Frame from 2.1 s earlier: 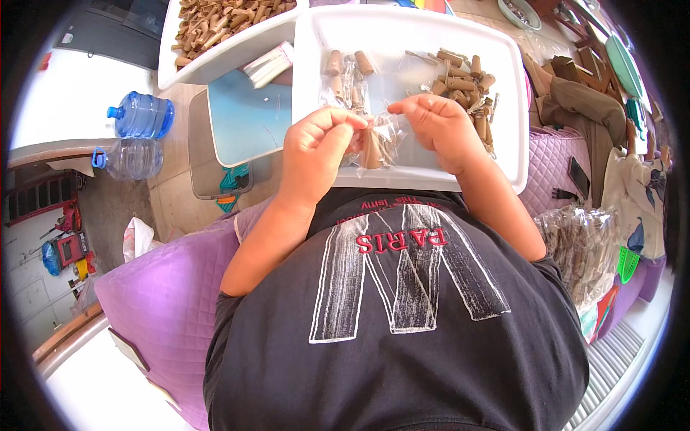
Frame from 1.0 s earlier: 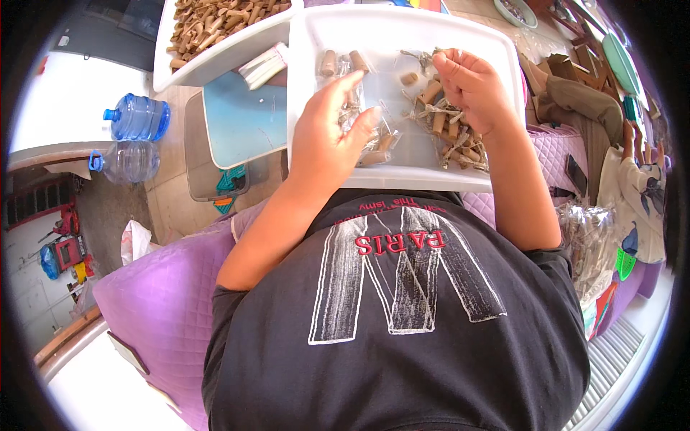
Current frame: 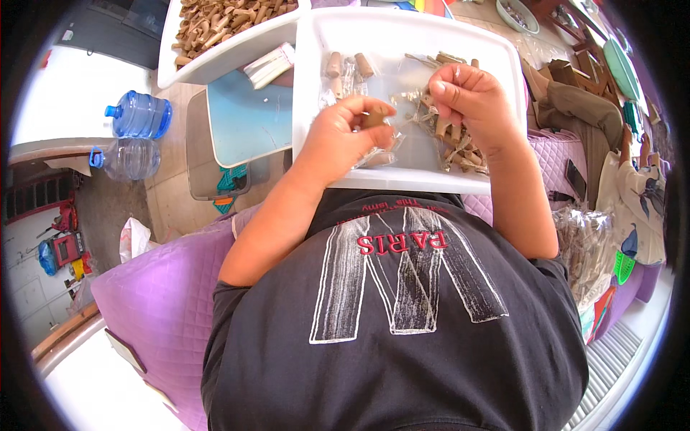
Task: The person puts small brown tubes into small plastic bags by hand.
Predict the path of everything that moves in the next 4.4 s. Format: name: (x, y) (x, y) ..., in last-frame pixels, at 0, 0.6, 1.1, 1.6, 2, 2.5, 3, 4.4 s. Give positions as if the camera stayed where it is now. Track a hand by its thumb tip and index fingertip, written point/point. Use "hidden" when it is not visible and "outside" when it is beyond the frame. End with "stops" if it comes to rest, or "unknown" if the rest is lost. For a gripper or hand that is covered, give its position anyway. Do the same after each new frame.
brown tube with string: (373, 120) (391, 132) (373, 118) (408, 102) (400, 102) (388, 107) (387, 95) (377, 123)
small clear plastic bag: hidden hidden hidden hidden (263, 72) (248, 88) (340, 111) (352, 117)
left hand: (393, 134)/(389, 113) (395, 128)/(386, 111) (368, 105)/(368, 109) (277, 62)/(264, 61) (257, 76)/(246, 84) (245, 98)/(246, 100) (320, 118)/(318, 120) (360, 129)/(353, 115)
right hand: (431, 85)/(430, 92) (404, 119)/(401, 111) (458, 95)/(460, 59) (417, 116)/(416, 92) (418, 102)/(407, 92) (397, 114)/(390, 97) (403, 106)/(403, 80) (419, 108)/(416, 101)

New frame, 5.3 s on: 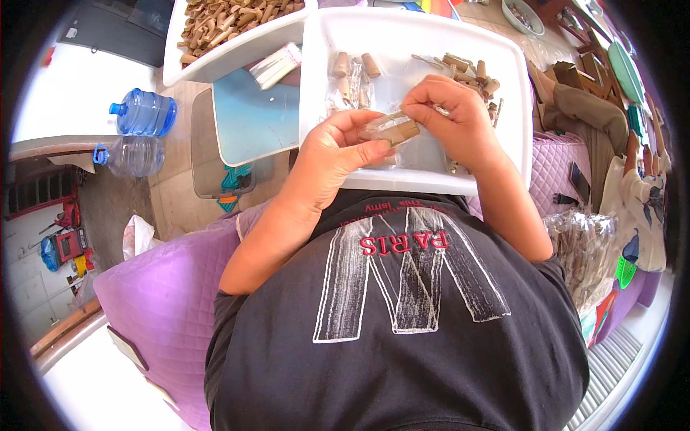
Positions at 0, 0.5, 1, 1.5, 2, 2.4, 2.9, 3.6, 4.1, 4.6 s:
brown tube with string: (397, 134) (393, 132) (397, 146) (387, 136) (397, 153) (382, 151) (381, 151) (374, 136) (385, 143) (382, 144)
small clear plastic bag: (382, 131) (383, 137) (388, 151) (384, 140) (393, 151) (381, 147) (382, 147) (376, 133) (383, 139) (384, 141)
left hand: (383, 142)/(379, 122) (385, 144)/(386, 131) (390, 154)/(394, 145) (387, 145)/(386, 124) (385, 136)/(391, 135) (369, 125)/(381, 129) (373, 122)/(380, 113) (353, 113)/(356, 106) (356, 116)/(365, 108) (365, 127)/(363, 127)
right hand: (415, 110)/(413, 102) (411, 137)/(400, 117) (408, 146)/(404, 132) (401, 133)/(399, 101) (410, 110)/(413, 108) (401, 118)/(396, 110) (381, 112)/(380, 101) (411, 103)/(399, 100) (398, 115)/(391, 113) (407, 107)/(397, 112)

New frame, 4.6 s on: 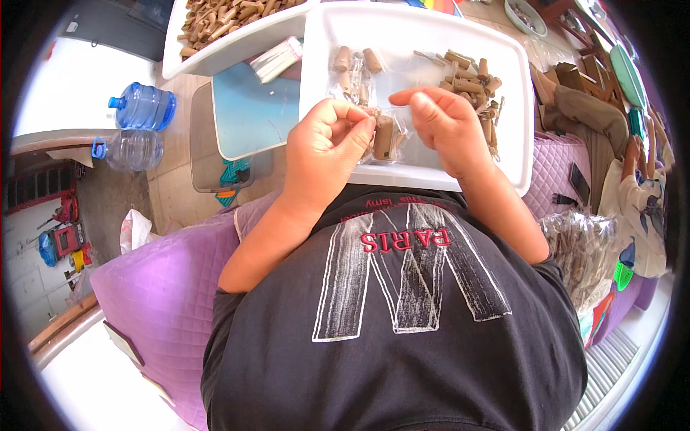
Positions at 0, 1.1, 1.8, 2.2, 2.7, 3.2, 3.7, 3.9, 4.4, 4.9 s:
brown tube with string: (383, 138) (384, 77) stops
small clear plastic bag: (385, 135) (385, 73) stops
brown tube with string: hidden (437, 74) (388, 92) (393, 92) (413, 94) (416, 88) (419, 76) (423, 61) (404, 86) (394, 112)
small clear plastic bag: hidden hidden hidden hidden hidden (269, 67) (271, 72) (332, 89) (358, 109) (371, 132)
left hand: (366, 121)/(364, 120) (357, 105)/(351, 79) (366, 89)/(369, 82) (377, 96)/(377, 91) (328, 76)/(330, 71) (263, 68)/(251, 77) (256, 82)/(256, 83) (303, 96)/(300, 102) (347, 111)/(342, 112) (378, 129)/(377, 118)
right hand: (409, 102)/(398, 107) (441, 80)/(438, 67) (460, 80)/(449, 70) (426, 109)/(423, 97) (428, 103)/(425, 80) (431, 96)/(430, 76) (434, 91)/(436, 70) (433, 81)/(443, 60) (421, 103)/(430, 80) (412, 117)/(406, 93)

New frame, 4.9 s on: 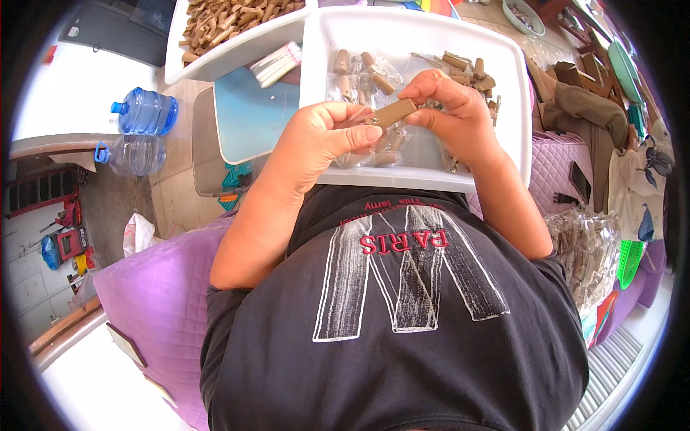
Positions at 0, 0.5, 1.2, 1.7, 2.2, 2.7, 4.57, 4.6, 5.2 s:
brown tube with string: (391, 114) (367, 138) (361, 127) (376, 132) (373, 137) (379, 135) (382, 141) (382, 142) (368, 159)
small clear plastic bag: (369, 135) (377, 138) (371, 128) (381, 133) (382, 134) (389, 132) (383, 138) (384, 139) (373, 154)
left hand: (376, 131)/(375, 121) (378, 119)/(380, 107) (355, 104)/(366, 96) (377, 113)/(381, 105) (371, 114)/(375, 106) (375, 114)/(380, 105) (365, 112)/(372, 116) (373, 116)/(378, 122) (335, 103)/(332, 83)
right hand: (409, 119)/(403, 95) (403, 116)/(391, 99) (421, 122)/(417, 77) (382, 102)/(383, 92) (395, 100)/(393, 89) (416, 73)/(411, 81) (397, 116)/(395, 116) (397, 117)/(395, 116) (456, 125)/(444, 116)

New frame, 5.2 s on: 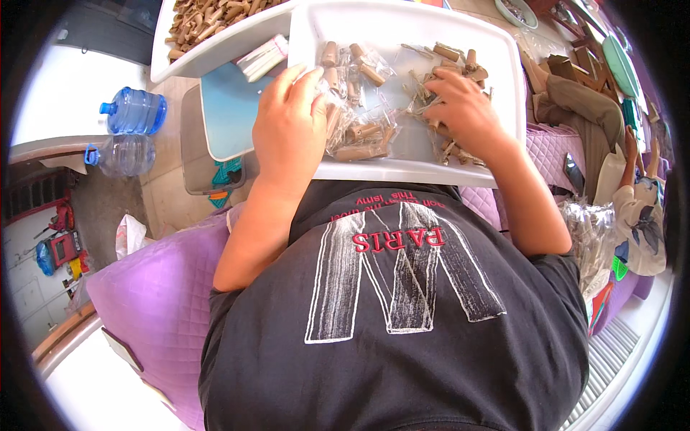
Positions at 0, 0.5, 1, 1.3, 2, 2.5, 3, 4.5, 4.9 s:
brown tube with string: hidden (432, 94) (393, 109) (383, 106) (382, 117) (390, 102) (387, 99) (378, 112) (379, 120)
small clear plastic bag: hidden hidden hidden hidden hidden (258, 64) (239, 78) (358, 124) (366, 139)
left hand: (323, 95)/(319, 75) (379, 105)/(369, 76) (393, 116)/(387, 110) (381, 113)/(380, 104) (361, 96)/(377, 112) (252, 63)/(235, 73) (225, 86)/(226, 84) (366, 129)/(360, 111) (363, 134)/(359, 117)
right hand: (448, 116)/(436, 107) (434, 95)/(431, 79) (432, 71)/(435, 37) (432, 71)/(426, 70) (397, 122)/(388, 110) (408, 106)/(401, 94) (403, 107)/(395, 94) (399, 119)/(392, 98) (405, 120)/(394, 102)

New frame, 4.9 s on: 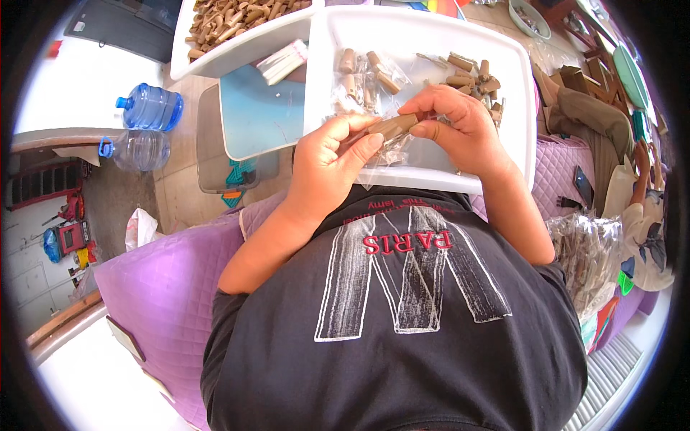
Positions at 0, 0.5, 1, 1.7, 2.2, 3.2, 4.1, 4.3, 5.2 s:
brown tube with string: (394, 127) (396, 140) (372, 140) (379, 149) (362, 138) (379, 147) (386, 158) (386, 158) hidden
small clear plastic bag: (381, 145) (386, 161) (380, 138) (384, 148) (370, 135) (381, 143) (390, 151) (390, 151) hidden
brown tube with string: hidden hidden hidden hidden hidden hidden (452, 97) (423, 94) (395, 116)
left hand: (378, 141)/(375, 124) (391, 151)/(390, 122) (371, 123)/(375, 109) (375, 125)/(378, 114) (352, 116)/(354, 112) (370, 127)/(368, 127) (359, 122)/(362, 99) (398, 122)/(391, 87) (381, 98)/(392, 110)
right hand: (419, 128)/(409, 111) (415, 142)/(404, 127) (399, 116)/(396, 106) (387, 116)/(383, 109) (450, 74)/(437, 75) (391, 125)/(392, 130) (463, 86)/(464, 83) (469, 69)/(464, 63) (412, 113)/(413, 103)

